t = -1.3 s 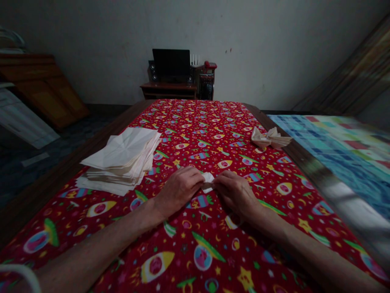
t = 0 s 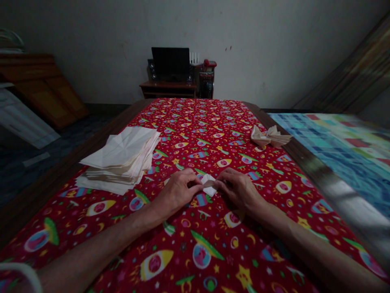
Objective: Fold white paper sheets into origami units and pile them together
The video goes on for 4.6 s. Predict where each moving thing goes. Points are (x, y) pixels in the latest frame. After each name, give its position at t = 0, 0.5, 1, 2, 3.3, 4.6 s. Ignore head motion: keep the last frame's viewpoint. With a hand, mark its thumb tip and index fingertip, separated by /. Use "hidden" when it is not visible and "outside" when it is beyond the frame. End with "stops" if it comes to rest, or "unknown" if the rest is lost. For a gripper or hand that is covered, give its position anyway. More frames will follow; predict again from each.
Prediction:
folded white paper origami unit: (208, 185) (207, 184) (207, 183) (212, 187) (206, 175) (207, 177)
left hand: (202, 186)/(201, 188) (201, 181)/(199, 184) (200, 177)/(201, 178) (213, 182)/(212, 183) (189, 174)/(187, 179) (199, 179)/(202, 178)
right hand: (216, 182)/(217, 187) (215, 181)/(219, 185) (218, 186)/(217, 180) (216, 181)/(217, 187) (228, 175)/(228, 178) (225, 180)/(228, 185)

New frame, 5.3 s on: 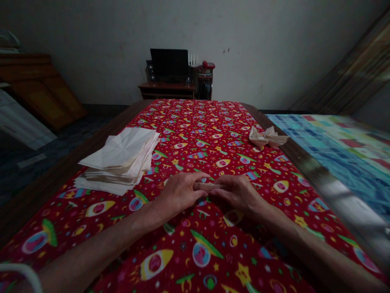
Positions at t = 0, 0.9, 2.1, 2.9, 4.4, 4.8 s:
folded white paper origami unit: (207, 187) (209, 183) (207, 185) (206, 184) (211, 199) (211, 200)
left hand: (204, 192)/(209, 179) (208, 205)/(217, 188) (198, 199)/(205, 186) (186, 183)/(192, 178) (205, 188)/(209, 178) (205, 191)/(206, 171)
right hand: (213, 190)/(215, 194) (220, 184)/(217, 180) (222, 204)/(211, 194) (227, 192)/(223, 191) (215, 191)/(215, 193) (216, 191)/(219, 198)

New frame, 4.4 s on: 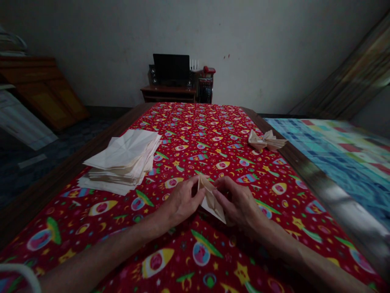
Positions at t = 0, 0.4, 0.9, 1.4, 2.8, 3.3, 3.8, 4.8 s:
folded white paper origami unit: (211, 200) (211, 201) (212, 201) (215, 200) (248, 150) (263, 134) (263, 132) (254, 134)
left hand: (205, 189)/(209, 180) (206, 192)/(206, 172) (203, 195)/(211, 185) (212, 193)/(214, 177) (210, 190)/(211, 177) (208, 193)/(214, 190) (210, 191)/(216, 192) (210, 192)/(216, 193)
right hand: (215, 192)/(215, 194) (216, 192)/(219, 199) (217, 192)/(220, 199) (217, 192)/(220, 199) (252, 154)/(248, 151) (267, 131)/(264, 132) (264, 126)/(262, 129) (260, 133)/(261, 138)

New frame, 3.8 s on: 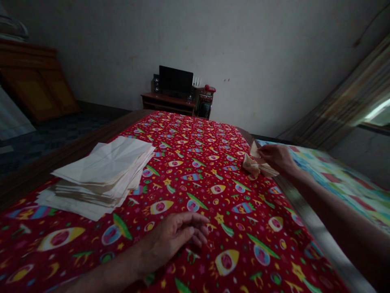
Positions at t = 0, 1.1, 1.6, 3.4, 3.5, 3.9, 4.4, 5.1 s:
folded white paper origami unit: (260, 158) (250, 158) hidden hidden (251, 162) (249, 159) (270, 166) (265, 164)
right hand: (261, 152)/(259, 154) (257, 158)/(257, 162) unknown

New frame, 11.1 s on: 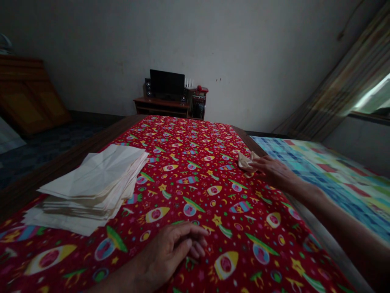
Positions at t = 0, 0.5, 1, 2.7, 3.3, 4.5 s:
folded white paper origami unit: (253, 159) (252, 158) (251, 157) (263, 165) stops
creased white paper sheet: (99, 170) (99, 170) (99, 170) (99, 170) (97, 168) (186, 216)

